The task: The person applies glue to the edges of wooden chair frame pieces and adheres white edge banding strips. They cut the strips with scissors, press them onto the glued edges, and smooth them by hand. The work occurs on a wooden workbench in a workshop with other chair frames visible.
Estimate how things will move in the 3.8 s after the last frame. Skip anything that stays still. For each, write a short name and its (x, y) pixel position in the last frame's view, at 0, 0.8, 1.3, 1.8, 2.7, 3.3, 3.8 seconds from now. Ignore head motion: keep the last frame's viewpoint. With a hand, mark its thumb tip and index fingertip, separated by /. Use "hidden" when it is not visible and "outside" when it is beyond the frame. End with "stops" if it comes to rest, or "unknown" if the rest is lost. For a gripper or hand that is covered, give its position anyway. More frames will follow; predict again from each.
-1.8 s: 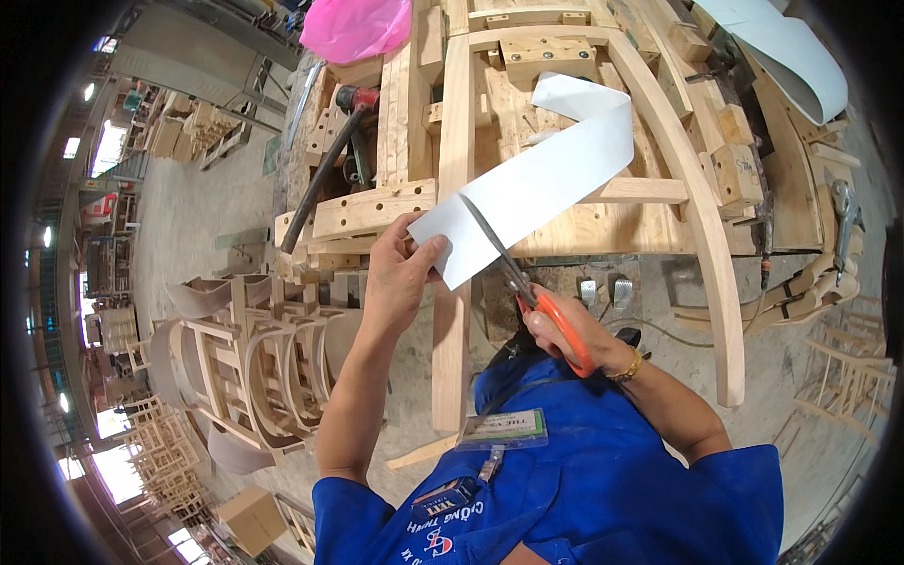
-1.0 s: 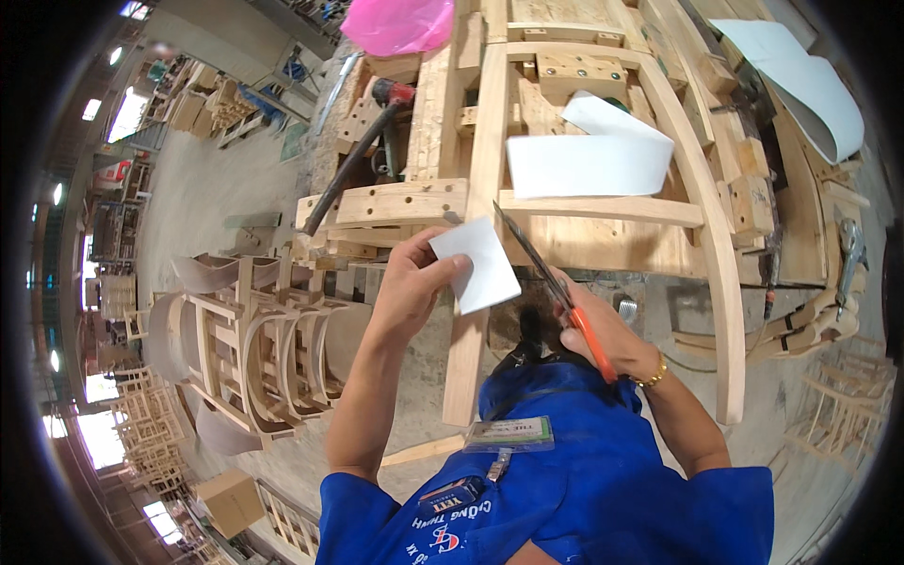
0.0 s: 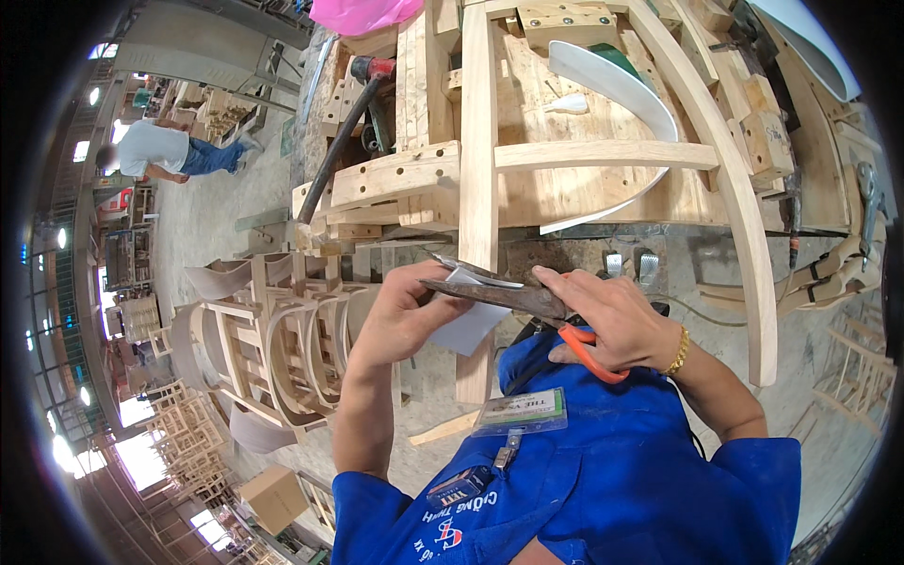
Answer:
orange-handled scissors: (540, 304) (531, 324) (581, 295) (606, 245) (579, 187) stops
small white square piece: (469, 314) (476, 335) (446, 295) (410, 217) (430, 163) (445, 222) (454, 218)
left hand: (460, 303)/(468, 288) (476, 327)/(484, 310) (443, 291)/(445, 245) (387, 207)/(389, 208) (424, 157)/(414, 154) (451, 224)/(447, 218) (454, 234)/(454, 215)
right hand: (553, 356)/(545, 267) (543, 383)/(525, 289) (571, 345)/(570, 263) (611, 276)/(624, 236) (761, 323)/(756, 280) (594, 103)/(580, 90) (570, 115)/(570, 99)

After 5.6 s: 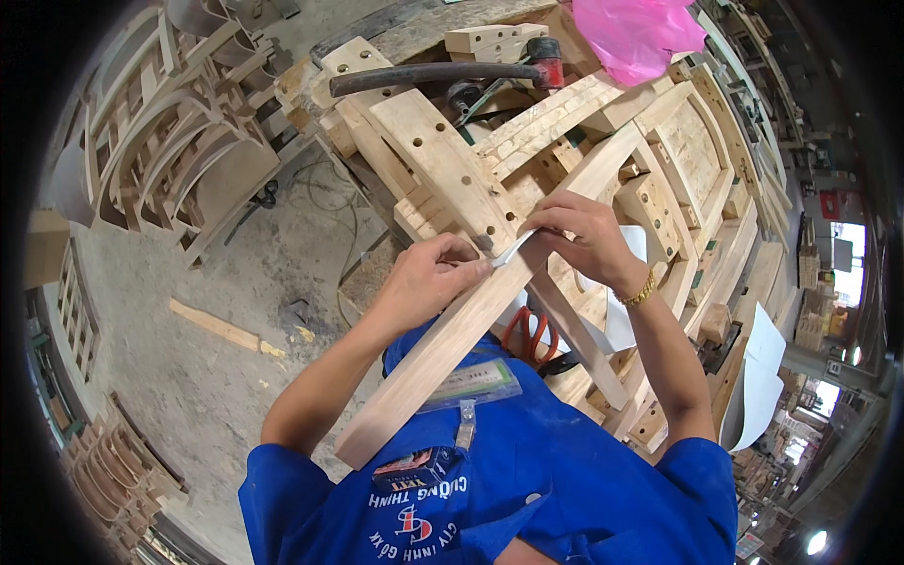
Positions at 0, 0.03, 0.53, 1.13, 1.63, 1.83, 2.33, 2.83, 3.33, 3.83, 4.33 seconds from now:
small white glue bottle: hidden hidden hidden (583, 264) (587, 269) (612, 258) (564, 217) (552, 226) (557, 216) (558, 215) (600, 205)
left hand: (484, 269)/(472, 262) (487, 269)/(473, 262) (484, 257)/(485, 252) (488, 264)/(495, 250) (511, 259)/(510, 251) (508, 263)/(503, 253) (515, 276)/(506, 249) (512, 279)/(505, 249) (513, 278)/(497, 252) stops
right hand: (545, 239)/(533, 227) (545, 240)/(533, 227) (533, 241)/(526, 227) (589, 251)/(591, 238) (586, 277)/(593, 264) (600, 268)/(604, 252) (577, 224)/(565, 198) (563, 231)/(549, 203) (568, 221)/(555, 194) (572, 223)/(556, 198) (609, 217)/(603, 186)

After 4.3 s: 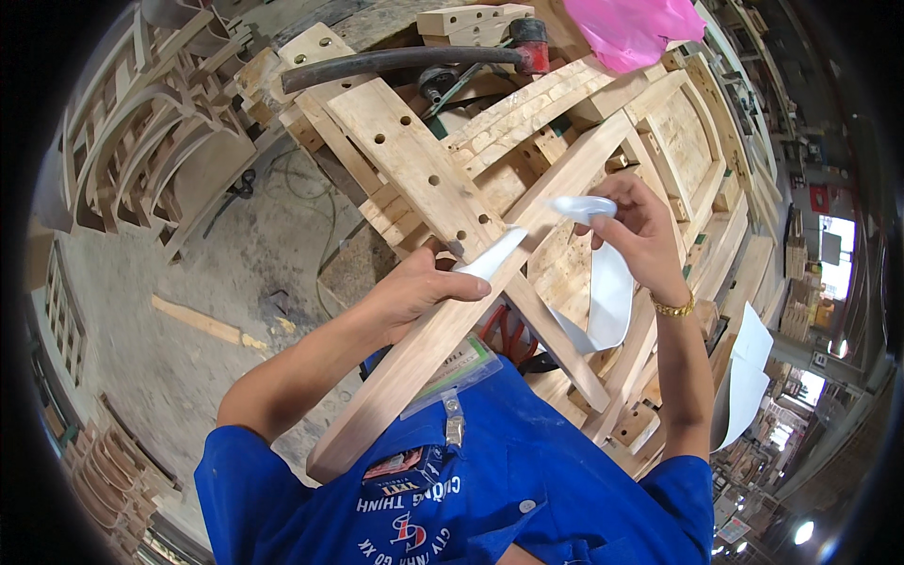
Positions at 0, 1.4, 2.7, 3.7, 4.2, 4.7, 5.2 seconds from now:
orange-handled scissors: (507, 325) (507, 325) (507, 325) (507, 325) (536, 307) (487, 364) (530, 458)
long white strip: (609, 311) (609, 311) (609, 311) (670, 260) (653, 190) (637, 228) (593, 285)
small white glue bottle: (583, 208) (564, 274) stops
left hand: (482, 284)/(468, 254) (376, 277)/(385, 283) (580, 283)/(580, 276) (672, 319)/(665, 303) (582, 212)/(584, 192) (593, 244)/(602, 213) (579, 299)/(585, 282)
right hand: (593, 221)/(587, 187) (554, 349)/(560, 316) (662, 423)/(676, 404) (690, 340)/(677, 343) (498, 349)/(509, 339) (477, 378)/(492, 371) (515, 484)/(523, 441)

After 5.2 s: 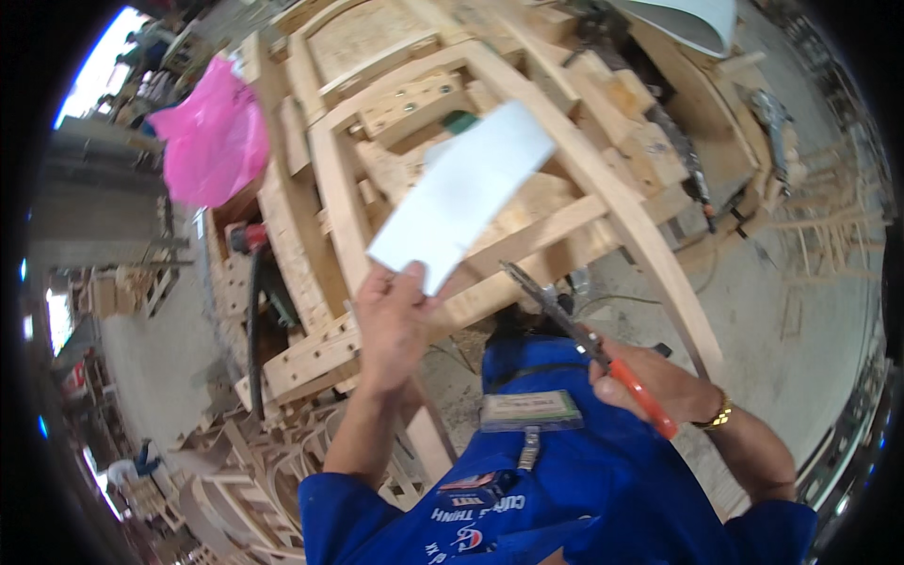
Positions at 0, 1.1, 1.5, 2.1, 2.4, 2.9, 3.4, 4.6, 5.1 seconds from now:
orange-handled scissors: (590, 346) (509, 284) (586, 316) (499, 281) (525, 280) stops
long white strip: (480, 172) (493, 170) (527, 155) stops
small white square piece: hidden (422, 284) (370, 297) (422, 212) (638, 182) (642, 168) (632, 160) (621, 175) (617, 168)
left hand: (415, 261)/(416, 238) (422, 296)/(427, 276) (365, 309)/(371, 290) (422, 231)/(419, 210) (589, 194)/(614, 159) (567, 253)/(556, 230) (566, 252)/(556, 230) (569, 260)/(555, 238) (571, 256)/(557, 229)
right hand: (591, 389)/(590, 329) (499, 324)/(509, 294) (573, 355)/(573, 318) (521, 312)/(526, 299) (669, 189)/(661, 206) (667, 190)/(666, 187) (656, 178)/(658, 180) (642, 196)/(650, 199) (637, 194)/(646, 201)

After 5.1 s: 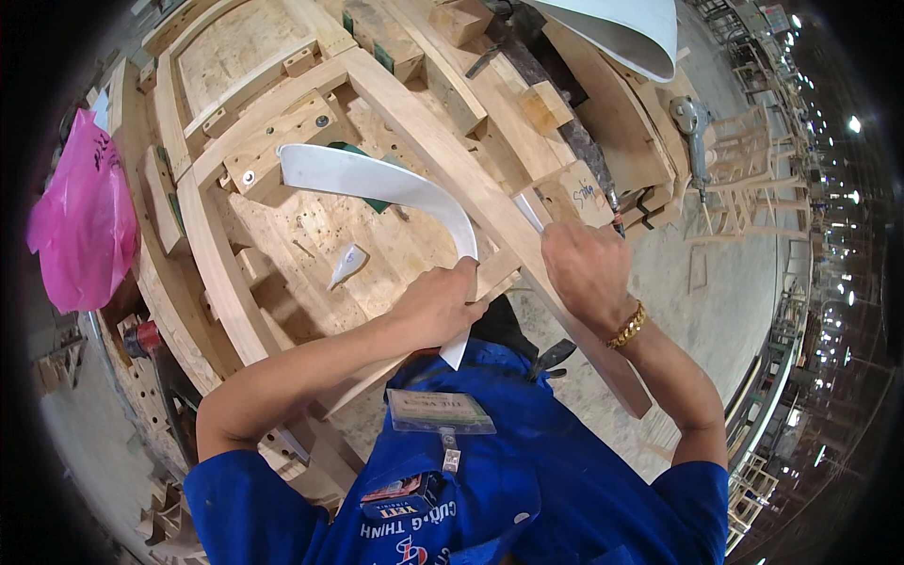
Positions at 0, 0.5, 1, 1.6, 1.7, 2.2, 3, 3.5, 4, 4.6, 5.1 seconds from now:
small white square piece: (530, 213) (525, 215) (539, 230) (539, 230) (539, 230) hidden hidden hidden (545, 236) (542, 232) (540, 229)
left hand: (482, 308)/(462, 275) (485, 306)/(464, 278) (468, 210)/(485, 222) (431, 189)/(438, 203) (447, 188)/(457, 209) (442, 206)/(425, 207) (491, 182)/(454, 201) (456, 205)/(441, 189) (503, 220)/(524, 211) (504, 220)/(524, 214) (497, 213)/(520, 207)
right hand: (552, 238)/(562, 247) (550, 250)/(555, 251) (655, 308)/(648, 297) (548, 369)/(540, 364) (543, 372)/(535, 367) (569, 316)/(563, 305) (533, 359)/(530, 347) (595, 348)/(589, 333) (603, 396)/(606, 342) stops

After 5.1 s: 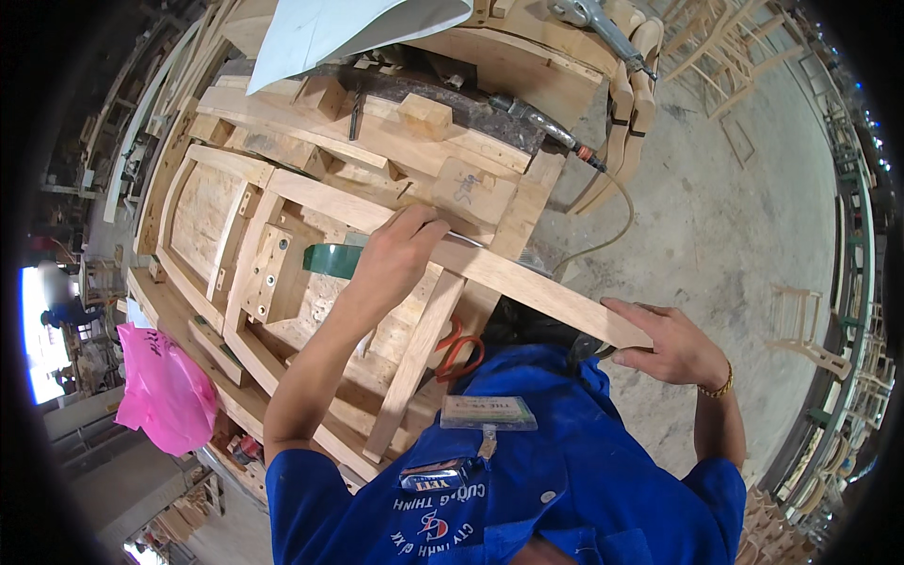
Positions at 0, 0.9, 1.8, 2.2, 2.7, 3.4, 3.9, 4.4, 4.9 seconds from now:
small white glue bottle: (365, 327) (365, 327) (365, 327) (365, 327) (365, 327) (365, 327) (365, 327) (359, 330) (548, 273)
left hand: (427, 243)/(442, 225) (429, 247)/(443, 230) (400, 257)/(404, 240) (395, 318)/(380, 318) (391, 292)/(390, 313) (404, 276)/(374, 247) (328, 310)/(330, 306) (360, 344)/(348, 330) (442, 273)/(441, 236)
right hand: (618, 362)/(610, 301) (619, 362)/(607, 300) (637, 347)/(615, 302) (639, 301)/(620, 289) (608, 327)/(599, 317) (622, 314)/(596, 307) (615, 238)/(582, 217) (529, 313)/(486, 281) (550, 286)/(538, 261)

